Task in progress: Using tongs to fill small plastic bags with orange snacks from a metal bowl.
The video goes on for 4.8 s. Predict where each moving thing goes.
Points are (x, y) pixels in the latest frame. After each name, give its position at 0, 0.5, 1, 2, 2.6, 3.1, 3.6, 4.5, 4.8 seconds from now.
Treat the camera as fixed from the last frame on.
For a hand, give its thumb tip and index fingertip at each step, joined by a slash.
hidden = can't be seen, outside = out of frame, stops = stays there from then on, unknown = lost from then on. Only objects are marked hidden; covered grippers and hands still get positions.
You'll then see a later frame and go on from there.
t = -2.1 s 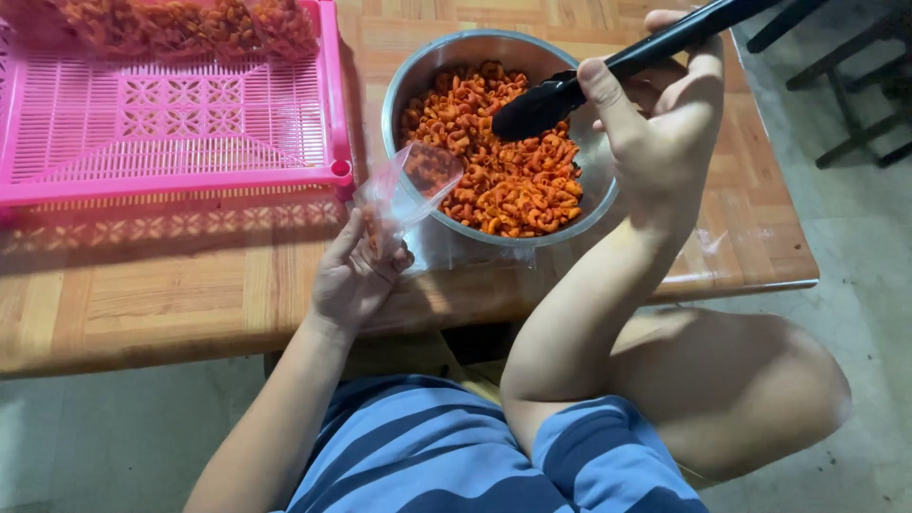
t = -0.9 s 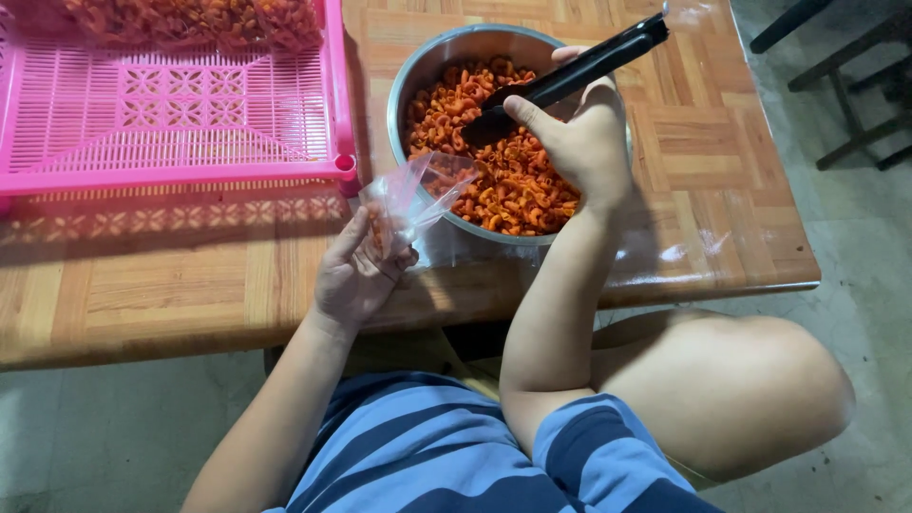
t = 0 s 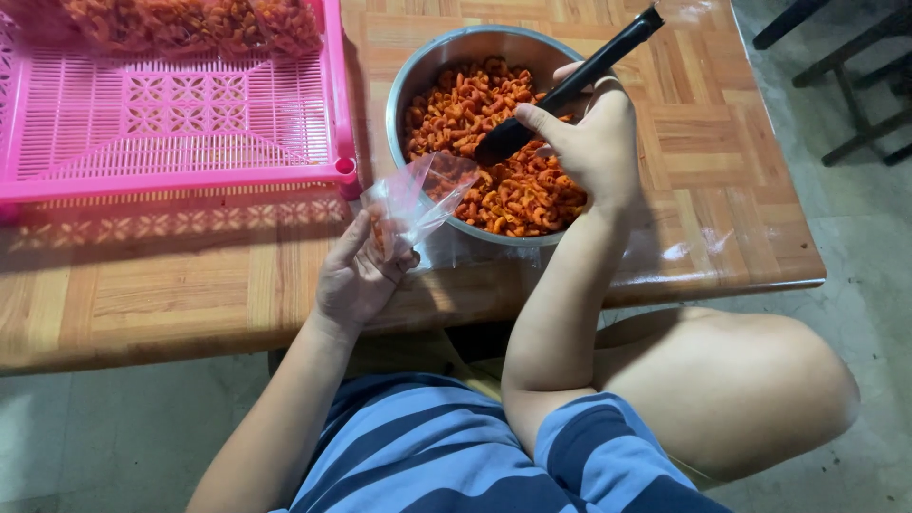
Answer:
black tongs: (570, 87) (642, 77) (686, 111) (600, 110) (664, 90) (582, 102) (570, 100) (584, 97) (616, 86)
right hand: (520, 108)/(557, 82) (572, 81)/(623, 65) (584, 124)/(654, 87) (477, 162)/(540, 100) (587, 97)/(653, 67) (532, 123)/(573, 97) (522, 123)/(560, 97) (532, 116)/(570, 95) (556, 99)/(601, 79)

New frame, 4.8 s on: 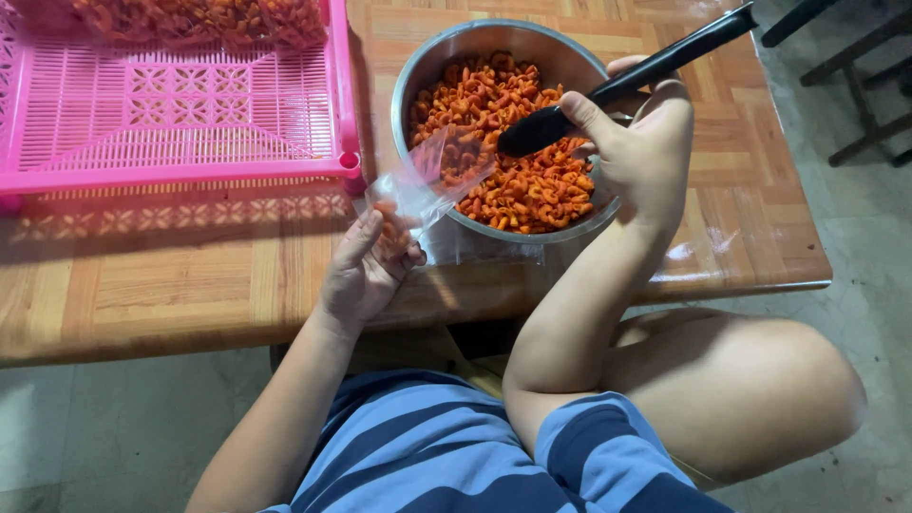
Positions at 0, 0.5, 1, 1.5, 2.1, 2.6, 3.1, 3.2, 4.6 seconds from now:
black tongs: (627, 83) (708, 90) (674, 101) (597, 114) (686, 90) (574, 95) (573, 94) (571, 93) (643, 78)
small clear plastic bag: (419, 192) (420, 192) (418, 192) (405, 209) (419, 197) stops
right hand: (565, 95)/(612, 75) (624, 86)/(687, 75) (557, 121)/(633, 83) (476, 167)/(538, 100) (598, 96)/(666, 63) (522, 122)/(562, 92) (521, 121)/(560, 92) (520, 121)/(559, 91) (578, 82)/(629, 63)

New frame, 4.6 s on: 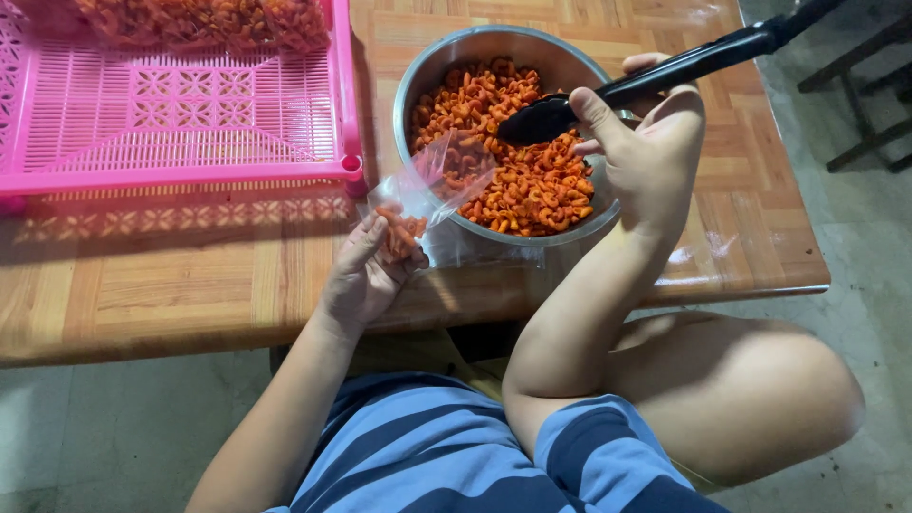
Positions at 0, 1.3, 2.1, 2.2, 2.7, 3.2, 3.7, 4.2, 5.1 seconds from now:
black tongs: (641, 84) (641, 111) (697, 103) (699, 99) (640, 87) (675, 101) (666, 104) (675, 102) (642, 101)
right hand: (578, 88)/(628, 69) (522, 167)/(583, 96) (593, 120)/(670, 69) (602, 105)/(675, 66) (571, 94)/(629, 71) (615, 106)/(679, 101) (611, 108)/(667, 102) (619, 98)/(671, 92) (549, 122)/(614, 72)

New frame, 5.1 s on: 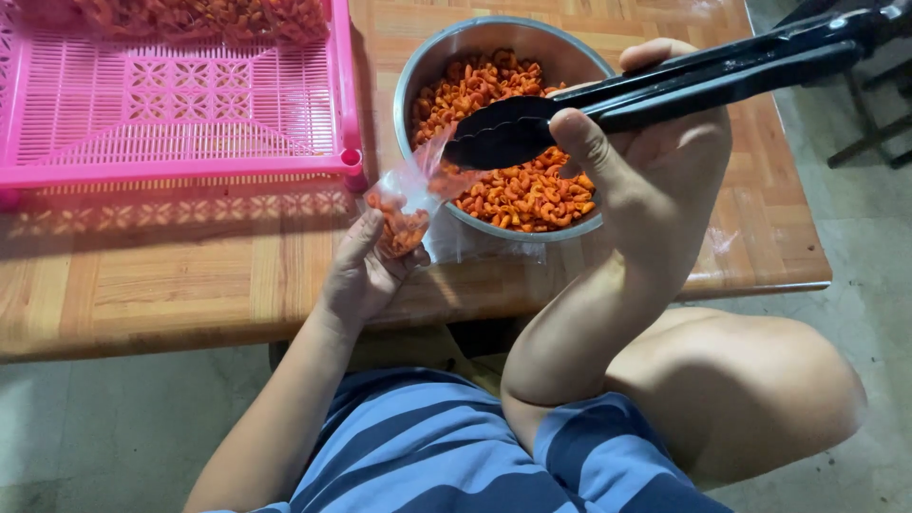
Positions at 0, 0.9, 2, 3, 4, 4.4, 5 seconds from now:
black tongs: (653, 94) (612, 108) (617, 100) (635, 106) (708, 133) (657, 117) (687, 101)
right hand: (557, 116)/(624, 65) (559, 116)/(591, 95) (557, 98)/(591, 86) (586, 71)/(607, 102) (769, 71)/(736, 91) (598, 63)/(612, 89) (652, 50)/(663, 85)

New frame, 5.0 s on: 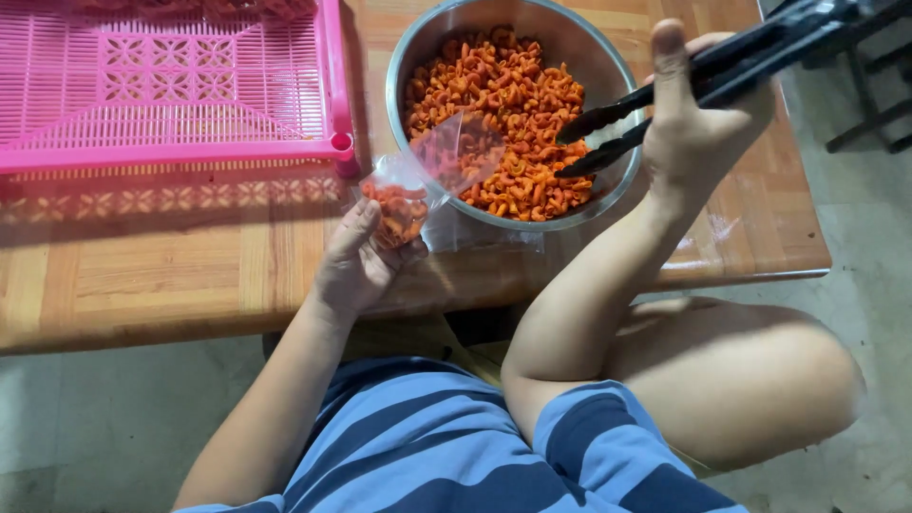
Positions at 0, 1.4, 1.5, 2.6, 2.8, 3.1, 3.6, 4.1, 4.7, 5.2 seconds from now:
black tongs: (698, 83) (659, 85) (673, 86) (629, 100) (701, 111) (728, 91) (604, 85) (603, 90) (684, 83) (699, 85)
right hand: (664, 27)/(673, 66) (625, 34)/(629, 84) (656, 25)/(649, 78) (564, 61)/(573, 72) (693, 58)/(664, 77) (738, 29)/(708, 51) (555, 48)/(574, 77) (549, 48)/(576, 91) (680, 14)/(662, 67) (688, 21)/(672, 38)

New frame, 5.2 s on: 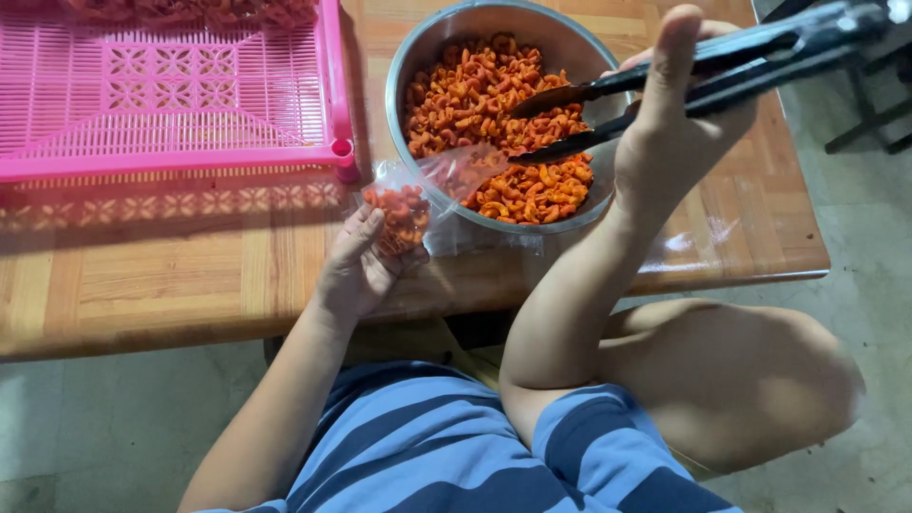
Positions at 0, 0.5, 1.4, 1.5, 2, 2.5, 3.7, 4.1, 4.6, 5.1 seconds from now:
black tongs: (691, 88) (617, 102) (590, 95) (589, 95) (565, 100) (562, 100) (690, 72) (623, 77) (604, 83) (675, 44)
small clear plastic bag: (425, 195) (419, 184) (420, 186) (420, 185) (420, 187) (420, 186) (419, 188) (416, 192) (404, 198) (400, 181)
left hand: (380, 215)/(401, 194) (371, 209)/(396, 190) (375, 211)/(398, 190) (374, 210)/(397, 191) (375, 211)/(399, 189) (374, 212)/(398, 190) (376, 211)/(400, 189) (375, 212)/(398, 189) (372, 216)/(401, 187) (349, 211)/(401, 184)
right hand: (679, 26)/(665, 43) (565, 131)/(601, 82) (548, 126)/(586, 74) (548, 129)/(586, 71) (521, 131)/(557, 87) (514, 130)/(556, 91) (603, 72)/(677, 50) (516, 112)/(595, 57) (479, 131)/(561, 51) (604, 48)/(694, 7)

